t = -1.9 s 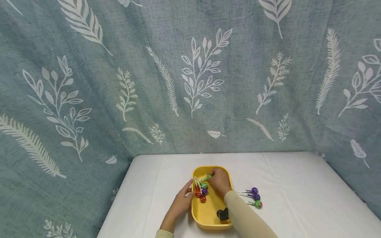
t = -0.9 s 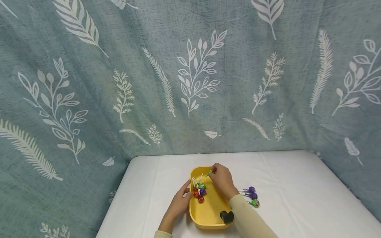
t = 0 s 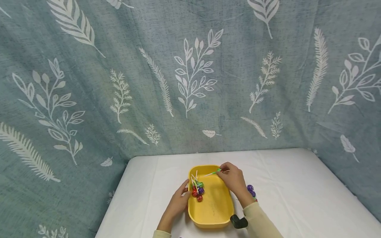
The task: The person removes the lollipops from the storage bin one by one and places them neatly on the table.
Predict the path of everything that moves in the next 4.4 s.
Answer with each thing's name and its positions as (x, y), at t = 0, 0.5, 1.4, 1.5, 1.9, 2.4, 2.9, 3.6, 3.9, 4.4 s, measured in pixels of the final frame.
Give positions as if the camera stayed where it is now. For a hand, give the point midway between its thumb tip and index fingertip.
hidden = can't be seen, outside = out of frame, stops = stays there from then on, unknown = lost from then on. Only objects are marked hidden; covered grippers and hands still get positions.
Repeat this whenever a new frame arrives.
green lollipop: (218, 171) (226, 174) (249, 187) (250, 190) (254, 198) (254, 204) (255, 206) stops
right hand: (222, 169) (230, 172) (251, 184) (252, 186) (256, 196) (256, 202) (256, 203) (257, 204) (255, 196) (238, 179)

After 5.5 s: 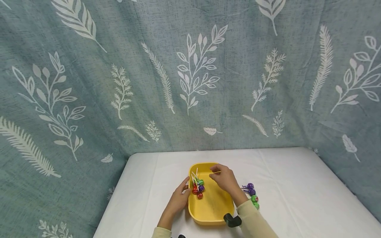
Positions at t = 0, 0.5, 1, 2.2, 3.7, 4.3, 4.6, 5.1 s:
green lollipop: (201, 182) (201, 182) (201, 182) (203, 177) (219, 175) (227, 180) (233, 185) (249, 197)
right hand: (214, 170) (210, 170) (206, 177) (208, 174) (220, 172) (229, 177) (233, 181) (249, 192)

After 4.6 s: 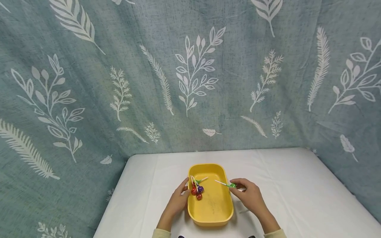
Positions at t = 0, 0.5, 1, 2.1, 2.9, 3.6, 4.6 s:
green lollipop: (232, 186) (248, 197) (256, 207) (257, 212) stops
right hand: (233, 182) (248, 193) (256, 204) (257, 208) (252, 189) (237, 180) (219, 173)

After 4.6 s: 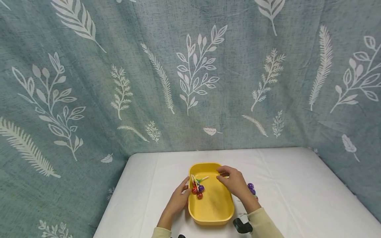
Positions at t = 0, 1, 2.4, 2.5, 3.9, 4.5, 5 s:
purple lollipop: (201, 188) (201, 188) (202, 183) (203, 182) (223, 172) (240, 174) (251, 177)
right hand: (220, 172) (206, 179) (207, 182) (207, 181) (225, 170) (241, 172) (252, 175)

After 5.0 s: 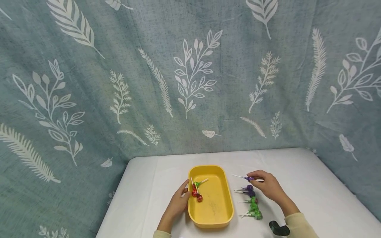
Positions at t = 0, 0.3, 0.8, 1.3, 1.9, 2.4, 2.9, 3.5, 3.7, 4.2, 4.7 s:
purple lollipop: (250, 178) (256, 180) (265, 188) (266, 194) stops
right hand: (251, 176) (256, 178) (266, 185) (269, 188) (267, 185) (254, 177) (242, 175) (228, 173) (225, 173) (211, 175) (205, 180)

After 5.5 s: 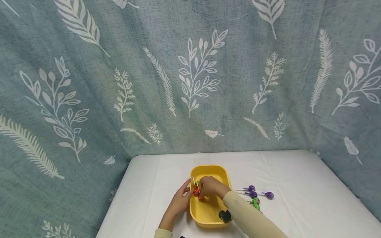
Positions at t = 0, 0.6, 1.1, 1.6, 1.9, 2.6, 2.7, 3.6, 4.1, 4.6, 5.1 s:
red lollipop: (201, 198) (202, 194) (203, 185) (204, 178) (208, 177) (216, 180) (218, 180) (234, 181) (247, 183) (261, 190) (269, 197)
right hand: (205, 192) (206, 192) (208, 183) (208, 177) (210, 177) (219, 177) (220, 177) (235, 177) (247, 180) (261, 187) (269, 194)

